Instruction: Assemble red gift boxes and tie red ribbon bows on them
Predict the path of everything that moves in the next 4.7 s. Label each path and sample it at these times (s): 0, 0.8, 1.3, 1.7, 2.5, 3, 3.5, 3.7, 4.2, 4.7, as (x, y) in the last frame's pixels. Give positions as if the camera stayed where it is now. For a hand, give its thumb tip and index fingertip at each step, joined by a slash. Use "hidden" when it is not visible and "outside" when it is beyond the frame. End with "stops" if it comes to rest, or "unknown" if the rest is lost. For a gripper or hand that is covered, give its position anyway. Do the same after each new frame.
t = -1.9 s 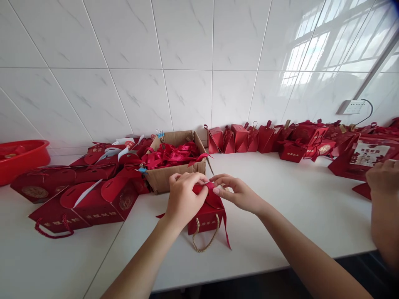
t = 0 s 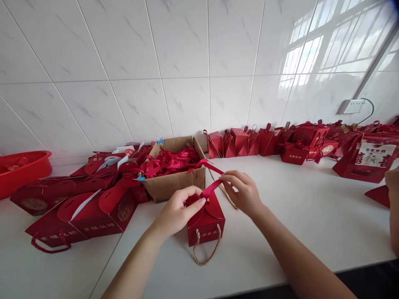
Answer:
red satin ribbon: (209, 190) (207, 192) (206, 192) (203, 202) (206, 204) (199, 205) (201, 203) (202, 201) (201, 197) (203, 189)
left hand: (207, 197)/(209, 202) (204, 194)/(206, 192) (207, 192)/(204, 189) (195, 198)/(186, 208) (195, 202)/(185, 212) (187, 211)/(188, 206) (185, 211)/(190, 211) (189, 205)/(191, 208) (199, 196)/(202, 199) (205, 188)/(208, 188)
right hand: (225, 181)/(218, 181) (212, 193)/(206, 193) (206, 201)/(205, 203) (207, 205)/(203, 208) (207, 201)/(204, 211) (205, 200)/(203, 205) (207, 200)/(204, 205) (207, 200)/(203, 204) (207, 200)/(202, 202) (205, 205)/(206, 214)

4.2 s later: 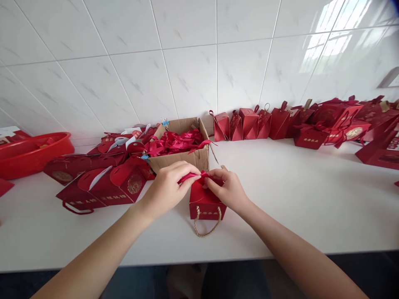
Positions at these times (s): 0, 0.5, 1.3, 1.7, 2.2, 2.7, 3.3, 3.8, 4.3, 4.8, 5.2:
red satin ribbon: (199, 176) (202, 169) (208, 169) (206, 173) (203, 175) (201, 176) (208, 176) stops
left hand: (197, 176)/(200, 178) (204, 168)/(207, 168) (211, 163)/(205, 163) (204, 177)/(204, 179) (201, 182)/(200, 184) (202, 180)/(201, 181) (200, 179)/(205, 178) (202, 178)/(202, 177) (203, 183)/(207, 183) stops
right hand: (206, 180)/(201, 182) (203, 184)/(204, 192) (203, 177)/(205, 189) (205, 177)/(204, 191) (205, 178)/(214, 177) (204, 186)/(201, 180) (208, 182)/(206, 182) (208, 177)/(208, 188) stops

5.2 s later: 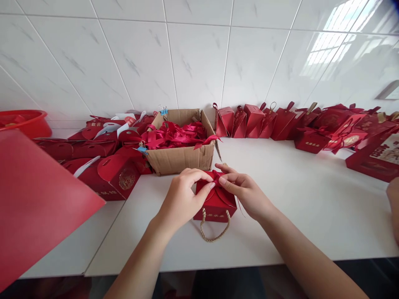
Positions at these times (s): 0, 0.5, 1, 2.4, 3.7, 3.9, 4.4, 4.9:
red satin ribbon: (216, 178) (214, 184) (215, 192) (211, 194) (214, 191) (214, 188) (217, 189) (219, 189)
left hand: (212, 183)/(214, 183) (205, 183)/(207, 185) (208, 184)/(207, 189) (202, 181)/(207, 184) (211, 183)/(206, 191) (214, 180)/(203, 190) (218, 182)/(201, 192) (216, 183)/(199, 195)
right hand: (218, 178)/(215, 190) (219, 199)/(210, 187) (237, 193)/(228, 188) (222, 187)/(205, 198) (220, 186)/(216, 184) (220, 180)/(221, 176) (219, 178)/(227, 173) (221, 172)/(228, 170)

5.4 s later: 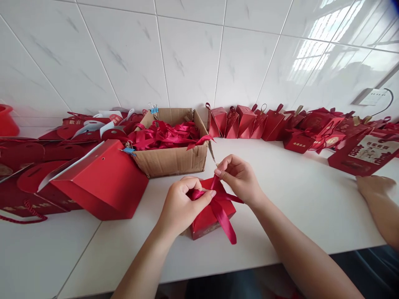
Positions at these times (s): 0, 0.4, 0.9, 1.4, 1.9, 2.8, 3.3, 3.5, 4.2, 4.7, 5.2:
small red gift box with gold rope handle: (211, 212) (210, 213) (207, 214) (210, 216) (211, 216) (210, 217) (211, 218) stops
red satin ribbon: (215, 194) (214, 196) (212, 199) (215, 199) (215, 201) (218, 202) (215, 198) (216, 199) (222, 201) (219, 204) (215, 204)
left hand: (210, 191)/(191, 200) (212, 189)/(195, 202) (211, 190)/(193, 201) (215, 195)/(194, 204) (216, 195)/(200, 204) (215, 196)/(192, 201) (213, 188)/(192, 201) (212, 190)/(191, 201) (216, 195)/(195, 205) (209, 186)/(210, 209) (210, 194)/(203, 213)
right hand: (214, 170)/(224, 173) (227, 178)/(229, 193) (231, 205)/(245, 214) (223, 184)/(218, 185) (217, 182)/(215, 185) (228, 190)/(229, 189) (229, 191)/(226, 189) (230, 191)/(228, 189) (229, 186)/(232, 188) (231, 202)/(224, 192) (215, 211)/(214, 210)

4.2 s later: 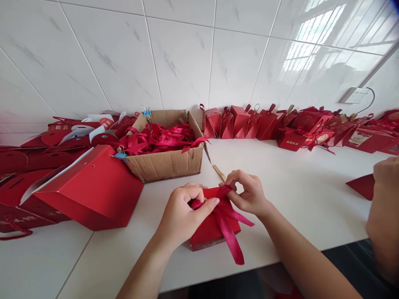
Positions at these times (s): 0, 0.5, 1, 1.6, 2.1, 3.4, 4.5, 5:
small red gift box with gold rope handle: (214, 222) (213, 220) (211, 221) (214, 222) (216, 222) (215, 223) (213, 232) (215, 233)
red satin ribbon: (219, 203) (216, 206) (212, 207) (213, 205) (218, 207) (219, 206) (215, 211) (219, 212)
left hand: (213, 198)/(191, 209) (206, 189)/(207, 212) (207, 197)/(201, 216) (209, 192)/(204, 212) (206, 190)/(201, 213) (214, 204)/(195, 212) (188, 181)/(197, 209) (214, 208)/(197, 220)
right hand: (225, 188)/(229, 189) (228, 204)/(220, 194) (212, 214)/(211, 213) (213, 210)/(217, 211) (227, 201)/(218, 190) (224, 182)/(227, 184) (218, 261)/(259, 211) (253, 247)/(244, 257)

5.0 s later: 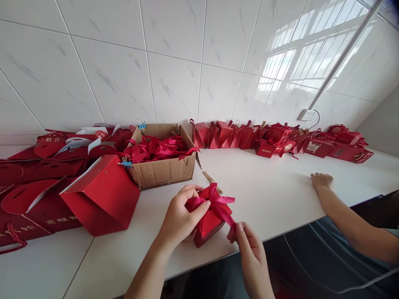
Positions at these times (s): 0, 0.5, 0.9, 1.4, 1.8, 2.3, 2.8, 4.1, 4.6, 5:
small red gift box with gold rope handle: (209, 218) (216, 215) (217, 215) (218, 214) (215, 216) (215, 217) (216, 218) (254, 152) stops
red satin ribbon: (211, 202) (213, 200) (219, 198) (219, 201) (216, 203) (217, 203) (216, 204) (257, 147) stops
plain red folded gift box with punched hole: (102, 196) (102, 196) (102, 196) (102, 196) (102, 196) (102, 196) (102, 196) (102, 196) (133, 196) (157, 195)
left hand: (207, 200)/(195, 210) (209, 196)/(208, 199) (214, 197)/(210, 202) (214, 196)/(208, 201) (214, 197)/(209, 202) (214, 193)/(207, 203) (196, 185)/(204, 200) unknown

